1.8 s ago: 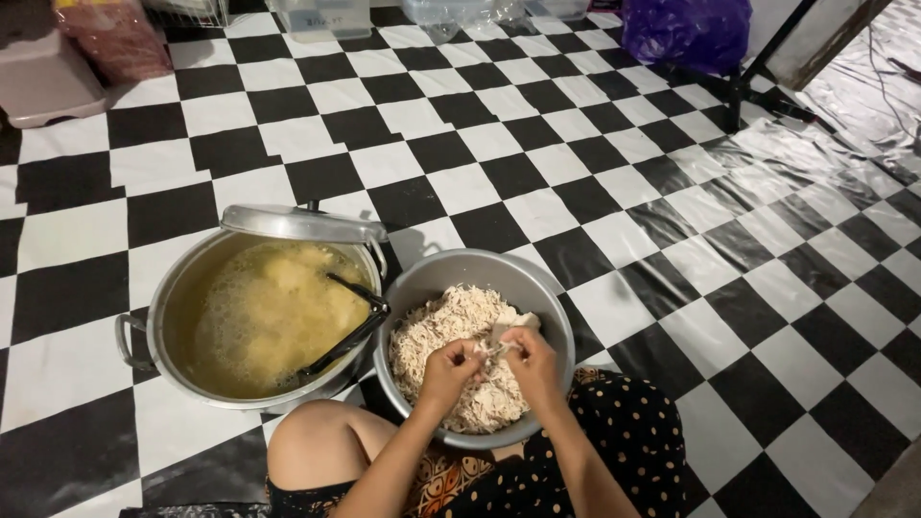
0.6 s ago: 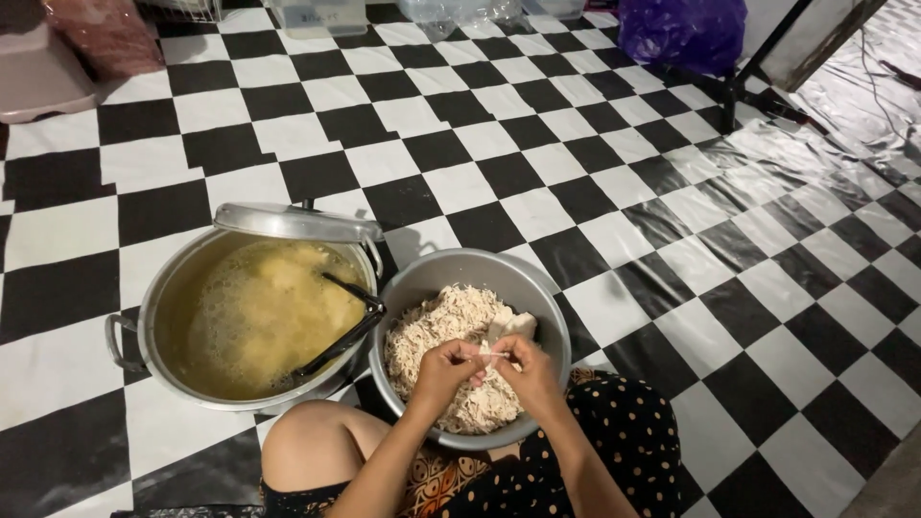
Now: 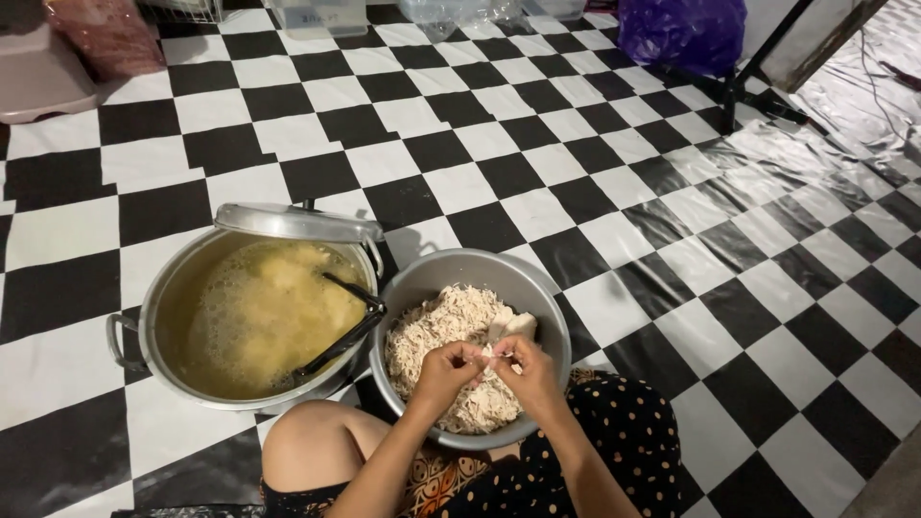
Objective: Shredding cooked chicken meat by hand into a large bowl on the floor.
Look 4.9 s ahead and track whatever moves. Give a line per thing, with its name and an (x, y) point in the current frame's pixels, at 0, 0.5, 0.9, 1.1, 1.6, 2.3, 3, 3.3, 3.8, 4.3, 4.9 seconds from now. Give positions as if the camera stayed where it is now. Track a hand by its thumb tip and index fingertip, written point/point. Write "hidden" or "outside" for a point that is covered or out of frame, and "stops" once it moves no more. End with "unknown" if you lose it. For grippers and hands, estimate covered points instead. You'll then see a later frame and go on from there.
small piece of cooked chicken: hidden hidden hidden hidden hidden hidden hidden hidden (481, 381) (480, 362) (482, 349)
left hand: (484, 363)/(482, 358) (478, 368)/(481, 359) (481, 365)/(483, 360) (481, 370)/(483, 368) (483, 366)/(484, 358) (477, 368)/(480, 360) (474, 352)/(470, 345) (475, 360)/(472, 360) (477, 399)/(472, 394) (472, 372)/(475, 357) (490, 364)/(482, 353)
right hand: (491, 363)/(495, 351) (494, 367)/(491, 355) (508, 357)/(499, 347) (500, 362)/(493, 352) (513, 352)/(502, 342) (495, 361)/(487, 346) (506, 354)/(503, 335) (510, 361)/(503, 345) (500, 395)/(490, 378) (506, 379)/(500, 367) (501, 362)/(502, 348)

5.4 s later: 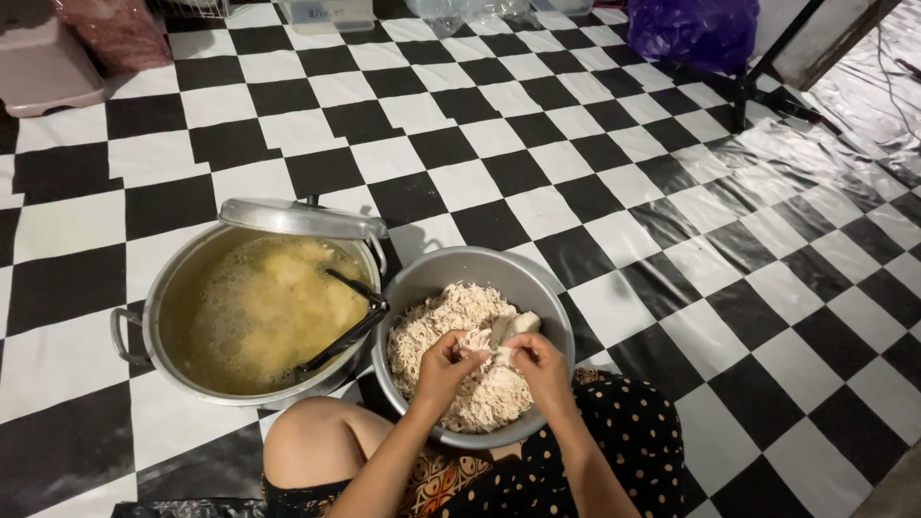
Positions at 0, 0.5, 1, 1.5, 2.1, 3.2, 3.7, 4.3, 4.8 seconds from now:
right hand: (514, 356)/(508, 346) (497, 362)/(496, 350) (511, 352)/(507, 341) (511, 354)/(501, 343) (495, 359)/(496, 343) stops

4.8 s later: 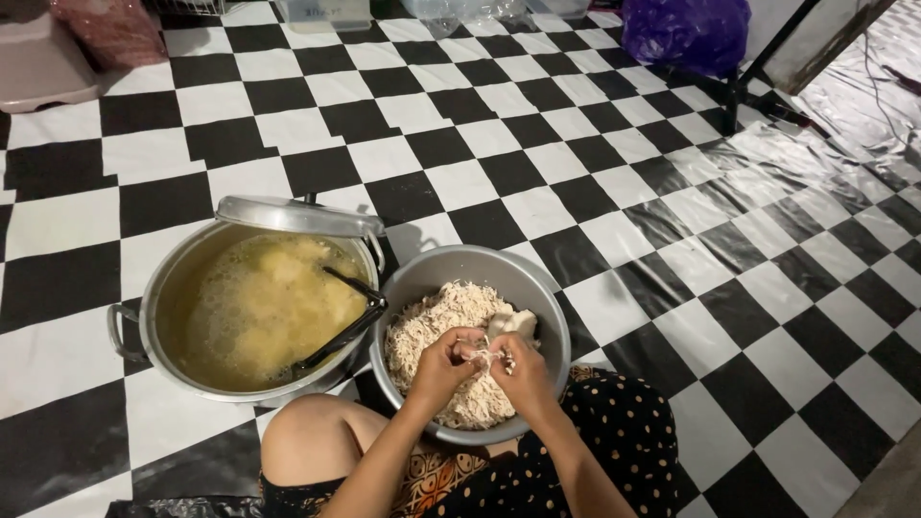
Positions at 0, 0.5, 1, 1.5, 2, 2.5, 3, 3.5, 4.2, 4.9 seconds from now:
left hand: (481, 364)/(479, 332) (478, 368)/(479, 332) (480, 371)/(479, 361) (457, 370)/(453, 375) (467, 368)/(467, 366) (472, 393)/(475, 395) (482, 371)/(479, 371) (456, 398)/(452, 392) (493, 359)/(504, 378) (453, 349)/(446, 347)

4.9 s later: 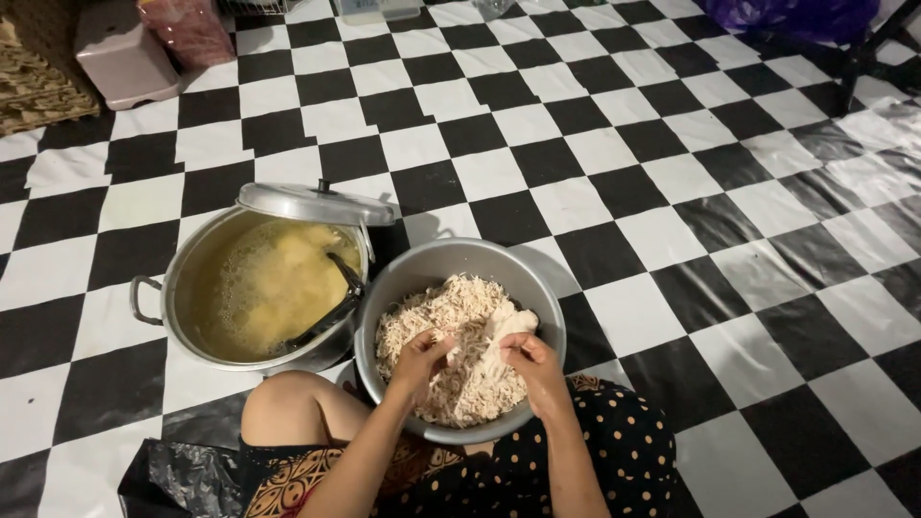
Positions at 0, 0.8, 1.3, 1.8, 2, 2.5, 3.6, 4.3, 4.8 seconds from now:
small piece of cooked chicken: (440, 338) (475, 346) (441, 343) (461, 347) (465, 347) (467, 353) (458, 356) stops
left hand: (452, 339)/(448, 336) (477, 360)/(470, 351) (453, 350)/(446, 353) (465, 357)/(467, 357) (469, 360)/(470, 362) (472, 365)/(470, 367) (468, 367)/(469, 361) (460, 366)/(471, 339) (455, 359)/(462, 345)
right hand: (501, 355)/(499, 344) (487, 353)/(486, 341) (493, 357)/(491, 336) (503, 346)/(498, 336) (480, 360)/(480, 349) (478, 363)/(482, 359) (497, 354)/(491, 345) (501, 347)/(497, 337) (492, 359)/(488, 346)

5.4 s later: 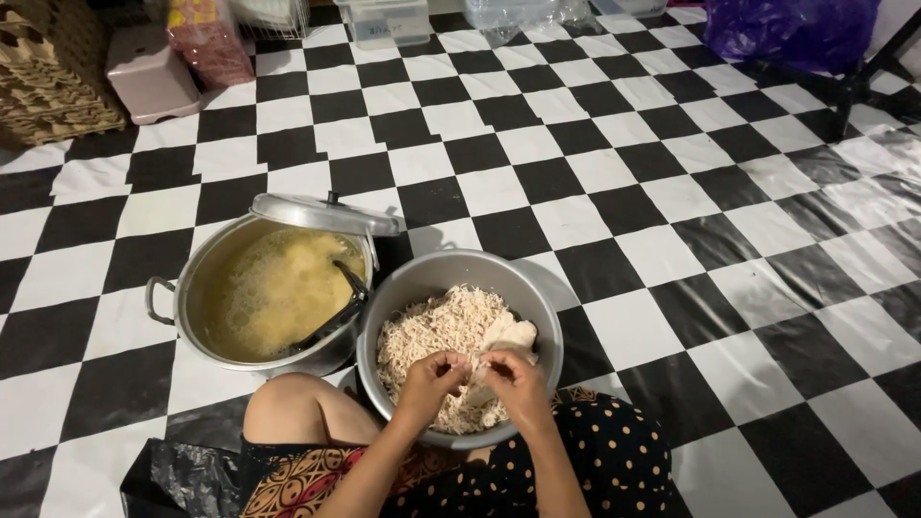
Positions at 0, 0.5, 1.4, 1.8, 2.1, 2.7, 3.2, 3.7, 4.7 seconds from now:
left hand: (465, 369)/(470, 369) (474, 374)/(475, 376) (466, 367)/(470, 371) (472, 374)/(471, 372) (470, 376)/(467, 380) (468, 378)/(473, 365) (469, 379)/(465, 339) (466, 372)/(457, 332) (462, 372)/(446, 327)
right hand: (482, 374)/(482, 361) (489, 369)/(490, 359) (488, 370)/(496, 351) (485, 376)/(486, 353) (484, 381)/(487, 356) (484, 374)/(484, 350) (494, 367)/(491, 356) (498, 363)/(491, 352) (475, 375)/(476, 365)

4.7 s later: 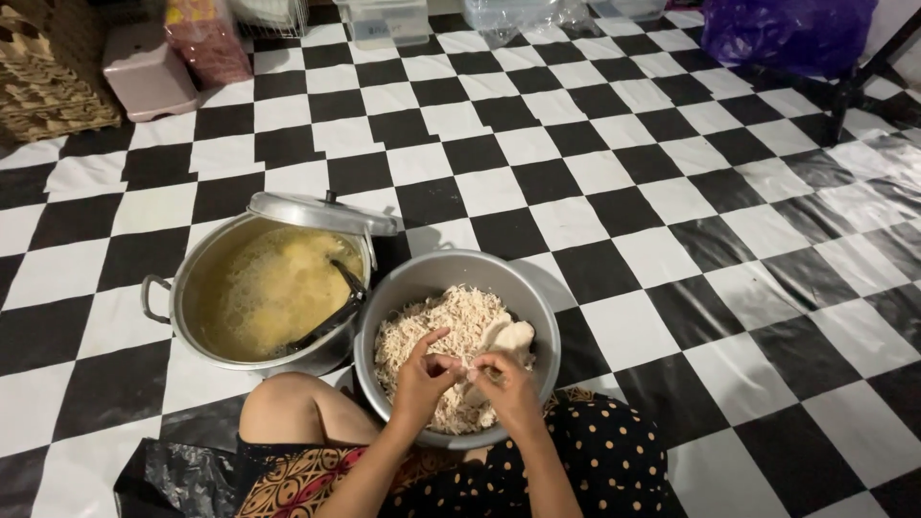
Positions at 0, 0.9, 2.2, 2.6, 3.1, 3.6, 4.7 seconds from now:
small piece of cooked chicken: hidden hidden (478, 372) (480, 364) (460, 357) (442, 352) (438, 355)
left hand: (461, 372)/(445, 327) (464, 373)/(447, 326) (460, 363)/(477, 376) (473, 379)/(472, 353) (457, 360)/(461, 357) (440, 358)/(444, 356) (454, 369)/(448, 345)
right hand: (473, 376)/(474, 365) (472, 377)/(473, 365) (503, 375)/(499, 361) (486, 374)/(484, 352) (485, 374)/(485, 367) (498, 364)/(504, 346) (489, 369)/(488, 364)

